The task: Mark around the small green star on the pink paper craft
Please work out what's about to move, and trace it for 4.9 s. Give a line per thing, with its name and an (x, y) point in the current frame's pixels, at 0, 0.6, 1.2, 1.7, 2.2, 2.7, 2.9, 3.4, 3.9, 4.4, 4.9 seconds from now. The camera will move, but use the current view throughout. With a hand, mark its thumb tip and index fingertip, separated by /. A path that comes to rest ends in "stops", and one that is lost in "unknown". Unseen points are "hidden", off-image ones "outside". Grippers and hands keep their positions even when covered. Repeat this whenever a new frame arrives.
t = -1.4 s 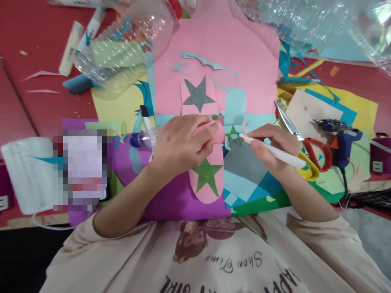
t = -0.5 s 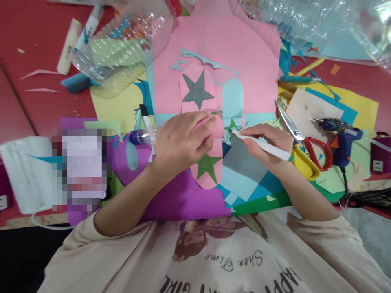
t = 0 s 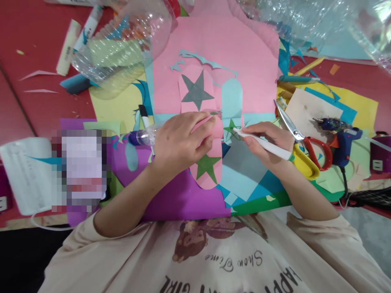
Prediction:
white marker with green tip: (264, 144) (267, 145) (269, 145) (270, 144) (272, 144) (273, 145) (270, 146) (283, 141) (267, 143) (261, 145) (266, 146)
left hand: (209, 134)/(216, 122) (209, 134)/(216, 123) (209, 133)/(217, 123) (210, 133)/(218, 123) (209, 134)/(218, 123) (210, 133)/(217, 123) (210, 133)/(215, 123) (211, 136)/(216, 118) (209, 135)/(225, 121) stops
right hand: (243, 139)/(240, 135) (244, 138)/(242, 135) (245, 138)/(243, 138) (248, 136)/(245, 134) (249, 136)/(245, 137) (250, 136)/(246, 138) (248, 138)/(245, 142) (266, 130)/(257, 129) (247, 140)/(246, 131) (242, 143)/(240, 139) (246, 142)/(243, 139)

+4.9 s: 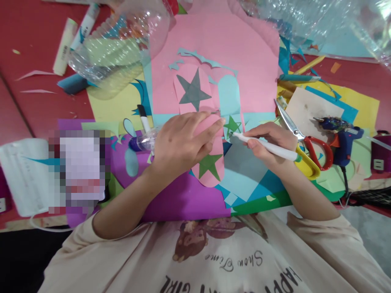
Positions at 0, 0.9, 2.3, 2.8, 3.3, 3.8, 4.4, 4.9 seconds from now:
white marker with green tip: (266, 146) (262, 148) (264, 147) (269, 145) (264, 144) (273, 141) stops
right hand: (246, 142)/(243, 139) (242, 146)/(239, 143) (243, 143)/(242, 141) (245, 139)/(244, 138) (243, 141)/(241, 135) (253, 133)/(250, 134) stops

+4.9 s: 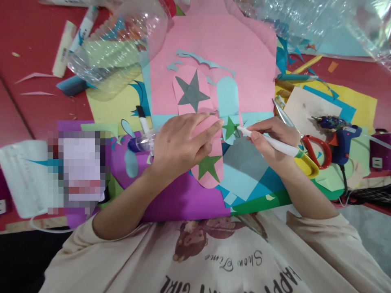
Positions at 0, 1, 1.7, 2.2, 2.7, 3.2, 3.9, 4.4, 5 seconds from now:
right hand: (249, 134)/(247, 132) (254, 132)/(250, 133) (249, 137)/(247, 141) (250, 136)/(248, 140) (252, 133)/(248, 134) (251, 136)/(250, 143) (252, 134)/(251, 142) stops

